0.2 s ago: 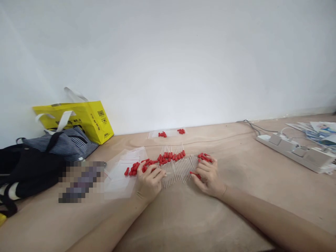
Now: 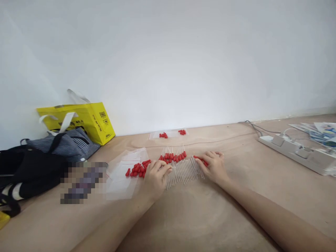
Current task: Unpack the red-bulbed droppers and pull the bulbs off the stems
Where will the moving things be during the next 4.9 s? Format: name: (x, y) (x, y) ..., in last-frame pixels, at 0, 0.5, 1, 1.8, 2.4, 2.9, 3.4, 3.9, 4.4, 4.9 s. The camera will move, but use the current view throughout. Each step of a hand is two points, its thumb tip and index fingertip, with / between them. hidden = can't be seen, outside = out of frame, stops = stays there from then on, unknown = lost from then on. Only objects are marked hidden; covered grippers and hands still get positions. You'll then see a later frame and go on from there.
clear glass dropper stem: (171, 169) (182, 173) hidden hidden hidden hidden hidden hidden hidden hidden
red dropper bulb: hidden hidden (185, 153) (187, 148) (185, 176) (184, 178) (186, 182) (188, 179) (200, 157) (196, 153)
clear glass dropper stem: hidden hidden hidden (182, 146) (178, 175) (176, 178) (179, 182) (180, 180) (164, 167) (163, 171)
left hand: (169, 168)/(172, 170) (180, 165)/(180, 162) (173, 167)/(174, 164) (162, 173)/(163, 174) (179, 176)/(182, 174) (176, 177)/(178, 180) (176, 178)/(179, 181) (178, 178)/(179, 180) (163, 166)/(165, 167) (166, 164)/(167, 161)
right hand: (198, 160)/(197, 160) (203, 155)/(206, 159) (198, 154)/(198, 155) (186, 148)/(188, 150) (188, 175)/(188, 178) (188, 178)/(187, 178) (191, 182)/(188, 183) (191, 181)/(189, 182) (203, 159)/(200, 159) (198, 153)/(198, 154)

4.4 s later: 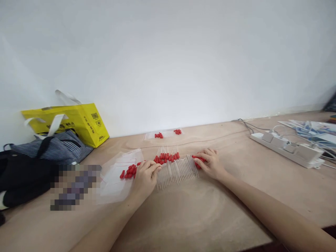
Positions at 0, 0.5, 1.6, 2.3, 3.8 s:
red dropper bulb: hidden (178, 156) hidden (182, 174) (198, 144)
clear glass dropper stem: hidden (178, 149) hidden (174, 175) (158, 176)
left hand: (158, 167)/(160, 168) (161, 165)/(163, 162) (158, 167)/(158, 168) (172, 175)/(175, 176) (159, 168)/(159, 164)
right hand: (198, 159)/(195, 158) (193, 152)/(193, 153) unknown

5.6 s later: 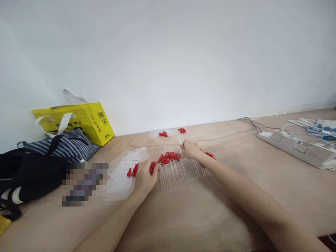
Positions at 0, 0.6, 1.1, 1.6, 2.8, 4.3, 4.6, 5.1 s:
red dropper bulb: (183, 148) (185, 181) (190, 179) (194, 163) (204, 156) hidden hidden hidden
clear glass dropper stem: (179, 140) (178, 180) (169, 177) (140, 163) (162, 174) hidden hidden hidden
red dropper bulb: hidden hidden hidden hidden (179, 155) (179, 154) (194, 160) (184, 175)
clear glass dropper stem: hidden hidden hidden hidden (180, 149) (180, 147) (184, 156) (178, 175)
left hand: (156, 165)/(157, 164) (174, 178)/(176, 180) (167, 177)/(171, 180) (145, 162)/(145, 162) (164, 167)/(165, 166) (162, 165)/(160, 169) (166, 165)/(165, 158) (176, 175)/(178, 177)
right hand: (181, 147)/(182, 148) (184, 179)/(184, 179) (190, 177)/(192, 180) (189, 164)/(191, 162) (200, 154)/(201, 157) (179, 151)/(180, 153) (193, 160)/(193, 163) (184, 176)/(183, 175)

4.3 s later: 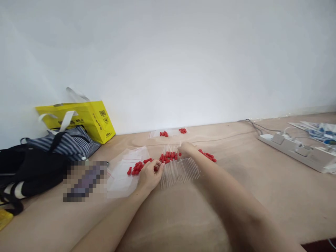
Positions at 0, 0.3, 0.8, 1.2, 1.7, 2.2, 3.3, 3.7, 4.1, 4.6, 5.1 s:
red dropper bulb: (180, 154) (194, 160) (184, 175) (184, 179) (186, 180) (206, 149) (204, 148) hidden hidden hidden hidden
clear glass dropper stem: (180, 147) (184, 156) (178, 175) (178, 178) (180, 180) (163, 160) (159, 170) hidden hidden hidden hidden
red dropper bulb: hidden hidden hidden hidden hidden hidden (176, 156) (176, 156) (177, 155) (178, 166) (173, 175)
clear glass dropper stem: hidden hidden hidden hidden hidden hidden (177, 148) (177, 148) (177, 148) (185, 165) (181, 174)
left hand: (163, 164)/(160, 168) (166, 165)/(165, 157) (176, 174)/(178, 176) (173, 176)/(178, 178) (175, 176)/(179, 178) (159, 160)/(163, 160) (156, 161)/(156, 162) (155, 163)/(156, 165) (157, 164)/(157, 166) (172, 171)/(174, 165) (171, 174)/(171, 177)
right hand: (179, 151)/(181, 153) (194, 160)/(194, 163) (184, 176)/(183, 175) (185, 179)/(187, 180) (188, 181)/(190, 183) (207, 149)/(205, 151) (202, 145)/(204, 150) (180, 152)/(176, 151) (179, 156)/(179, 153) (184, 166)/(183, 166) (185, 174)/(184, 176)

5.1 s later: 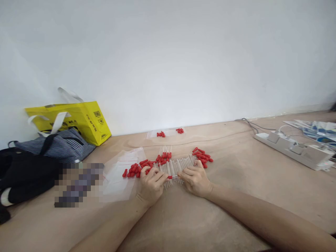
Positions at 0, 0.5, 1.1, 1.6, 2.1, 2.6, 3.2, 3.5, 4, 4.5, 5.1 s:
red dropper bulb: (169, 177) (154, 173) (130, 174) (128, 170) hidden hidden hidden hidden hidden hidden hidden
clear glass dropper stem: (177, 176) (186, 166) (185, 167) (185, 171) hidden hidden hidden hidden hidden hidden hidden
red dropper bulb: hidden hidden hidden (159, 159) (159, 156) (159, 163) (169, 179) (169, 181) (146, 169) (137, 169) hidden
clear glass dropper stem: hidden hidden hidden (161, 152) (165, 154) (169, 157) (177, 177) (176, 181) (189, 161) (191, 166) hidden
left hand: (167, 176)/(168, 179) (153, 174)/(158, 174) (137, 179)/(135, 177) (138, 169)/(135, 170) (173, 155)/(166, 156) (161, 163)/(160, 166) (169, 180)/(172, 176) (166, 180)/(170, 182) (145, 169)/(149, 167) (143, 168)/(143, 164) (165, 154)/(160, 156)
right hand: (181, 176)/(180, 178) (190, 169)/(187, 170) (188, 163)/(186, 166) (186, 166)/(184, 169) (195, 157)/(195, 161) (190, 160)/(188, 157) (179, 177)/(176, 177) (181, 179)/(177, 181) (193, 164)/(188, 163) (193, 166)/(188, 166) (195, 157)/(194, 159)

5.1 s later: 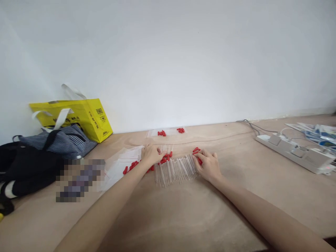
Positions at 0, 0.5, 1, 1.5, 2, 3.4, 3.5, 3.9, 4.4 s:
red dropper bulb: (159, 151) (158, 152) (170, 176) (170, 181) (143, 160) hidden hidden hidden hidden
clear glass dropper stem: (162, 148) (166, 147) (177, 176) (177, 181) (195, 160) hidden hidden hidden hidden
red-bulbed glass dropper: hidden hidden hidden hidden (159, 154) (156, 143) (156, 143) (168, 177) (171, 178)
left hand: (165, 152)/(160, 155) (161, 153)/(159, 157) (170, 178)/(171, 174) (166, 179)/(170, 183) (143, 161)/(146, 157) unknown
right hand: (195, 157)/(193, 159) (194, 157)/(192, 156) (177, 176)/(175, 175) (179, 180)/(178, 181) (198, 160)/(191, 157) (197, 155)/(195, 156) (198, 154)/(196, 154) (173, 181)/(169, 173) (175, 177)/(174, 179)

